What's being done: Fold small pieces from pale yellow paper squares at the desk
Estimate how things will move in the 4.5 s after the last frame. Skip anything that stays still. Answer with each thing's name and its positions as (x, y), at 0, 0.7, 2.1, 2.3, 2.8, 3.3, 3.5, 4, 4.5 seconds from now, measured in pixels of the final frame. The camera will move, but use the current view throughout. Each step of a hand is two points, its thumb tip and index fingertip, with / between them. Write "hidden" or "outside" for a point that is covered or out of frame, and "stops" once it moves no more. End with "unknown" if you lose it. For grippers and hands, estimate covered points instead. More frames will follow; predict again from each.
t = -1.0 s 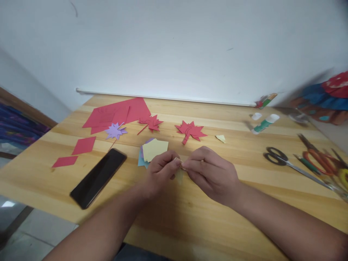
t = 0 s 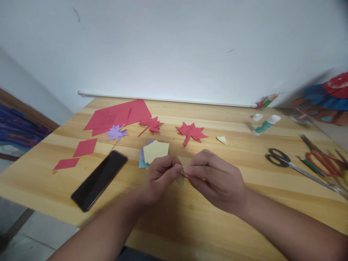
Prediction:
left hand: (182, 166)/(179, 176) (180, 166)/(178, 176) (178, 160)/(177, 175) (179, 161)/(178, 175) (176, 163)/(177, 175) (176, 162)/(178, 175) (175, 162)/(178, 174) (178, 166)/(180, 166) (178, 167)/(184, 165)
right hand: (189, 173)/(183, 175) (192, 172)/(181, 176) (189, 170)/(181, 171) (188, 171)/(182, 172) (188, 169)/(180, 170) (184, 165)/(179, 167) (185, 166)/(179, 167) (181, 170)/(183, 163) (182, 166)/(184, 166)

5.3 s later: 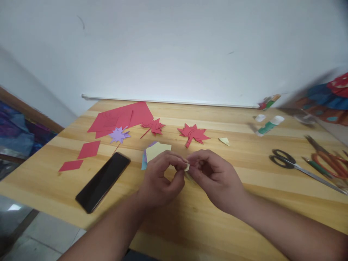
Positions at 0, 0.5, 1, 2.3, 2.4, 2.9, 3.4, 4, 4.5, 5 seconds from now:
folded pale yellow paper: (187, 169) (186, 168) (187, 169) (187, 171) (187, 171) (186, 175) (186, 177) (180, 180) (183, 176) (181, 178)
left hand: (181, 170)/(186, 169) (178, 167)/(184, 167) (179, 167)/(182, 168) (180, 170)/(181, 161) (181, 170)/(182, 163) (176, 169)/(181, 167) (183, 168)/(180, 165) (187, 165)/(181, 164) stops
right hand: (187, 167)/(186, 162) (188, 165)/(184, 161) (189, 167)/(185, 165) (189, 166)/(184, 166) (188, 166)/(185, 167) (188, 166)/(189, 167) (189, 172)/(189, 172) (192, 176)/(190, 180) (192, 171)/(190, 173) (191, 180)/(187, 181)

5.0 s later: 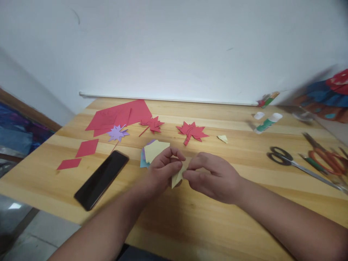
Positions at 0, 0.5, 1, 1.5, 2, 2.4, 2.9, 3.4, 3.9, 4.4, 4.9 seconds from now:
folded pale yellow paper: (179, 175) (179, 181) (180, 181) (183, 179) (190, 166) (188, 164) (186, 160) (185, 159) (181, 158) (182, 159) (183, 160)
left hand: (185, 163)/(180, 161) (187, 168)/(183, 165) (185, 169)/(185, 162) (186, 171)/(186, 161) (185, 168)/(187, 157) (185, 163)/(186, 163) (191, 171)/(188, 162) (192, 164)/(184, 166) (188, 161)/(185, 164) (187, 157)/(183, 163) (182, 156)/(179, 165)
right hand: (188, 177)/(185, 178) (195, 179)/(188, 180) (196, 181)/(191, 184) (196, 182)/(191, 189) (199, 168)/(199, 173) (196, 165)/(193, 167) (193, 167)/(189, 169) (193, 164)/(198, 167) (190, 166)/(190, 169) (187, 166)/(184, 160) (187, 166)/(187, 166)

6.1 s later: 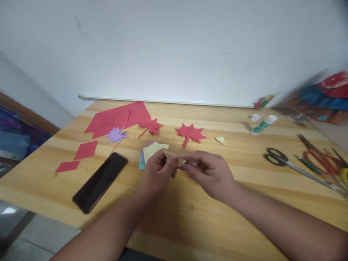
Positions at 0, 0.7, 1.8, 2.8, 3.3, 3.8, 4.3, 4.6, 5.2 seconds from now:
folded pale yellow paper: (176, 159) (177, 160) (181, 164) (180, 162) (182, 163) stops
left hand: (180, 154)/(175, 163) (181, 155)/(174, 166) (183, 158)/(176, 172) (181, 156)/(176, 164) (182, 157)/(178, 163) (177, 155)/(179, 169) (176, 156)/(179, 170) (178, 158)/(181, 171) (179, 160)/(179, 176)
right hand: (184, 165)/(180, 161) (186, 170)/(182, 166) (187, 170)/(186, 174) (189, 165)/(186, 170) (191, 164)/(189, 167) (189, 168)/(186, 171) (190, 167)/(188, 169) (190, 166)/(190, 170) (188, 164)/(191, 168)

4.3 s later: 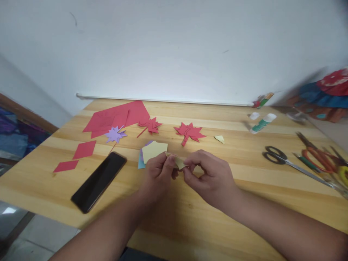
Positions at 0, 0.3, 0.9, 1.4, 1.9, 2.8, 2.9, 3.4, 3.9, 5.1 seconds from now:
left hand: (174, 154)/(178, 169) (177, 157)/(180, 170) (178, 159)/(178, 175) (176, 156)/(180, 169) (173, 155)/(178, 168) (174, 157)/(171, 173) (175, 157)/(173, 174) (173, 152)/(170, 170) (175, 155)/(174, 169) (177, 159)/(174, 174)
right hand: (188, 166)/(186, 168) (189, 165)/(189, 169) (186, 163)/(190, 167) (183, 164)/(185, 163) (181, 162)/(182, 166) (181, 174)/(181, 176) (181, 174)/(182, 174) (182, 171)/(176, 169) (184, 165)/(182, 168) (184, 160)/(187, 164)

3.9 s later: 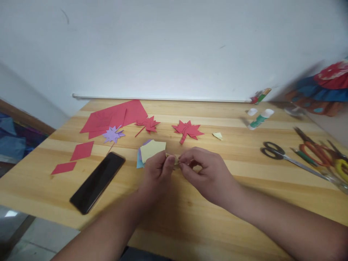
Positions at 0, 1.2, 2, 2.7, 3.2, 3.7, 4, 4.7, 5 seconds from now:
left hand: (173, 154)/(172, 168) (175, 157)/(173, 172) (175, 155)/(174, 157) (174, 159)/(175, 160) (176, 160)/(178, 163) (175, 159)/(175, 161) (173, 158)/(173, 159) (172, 157)/(175, 160) (179, 167)/(176, 164)
right hand: (183, 163)/(180, 166) (182, 158)/(186, 162) (186, 164)/(185, 168) (184, 165)/(183, 167) (184, 161)/(184, 162) (183, 165)/(179, 159) (182, 164)/(179, 160) (178, 163)/(180, 163) (179, 165)/(182, 165)

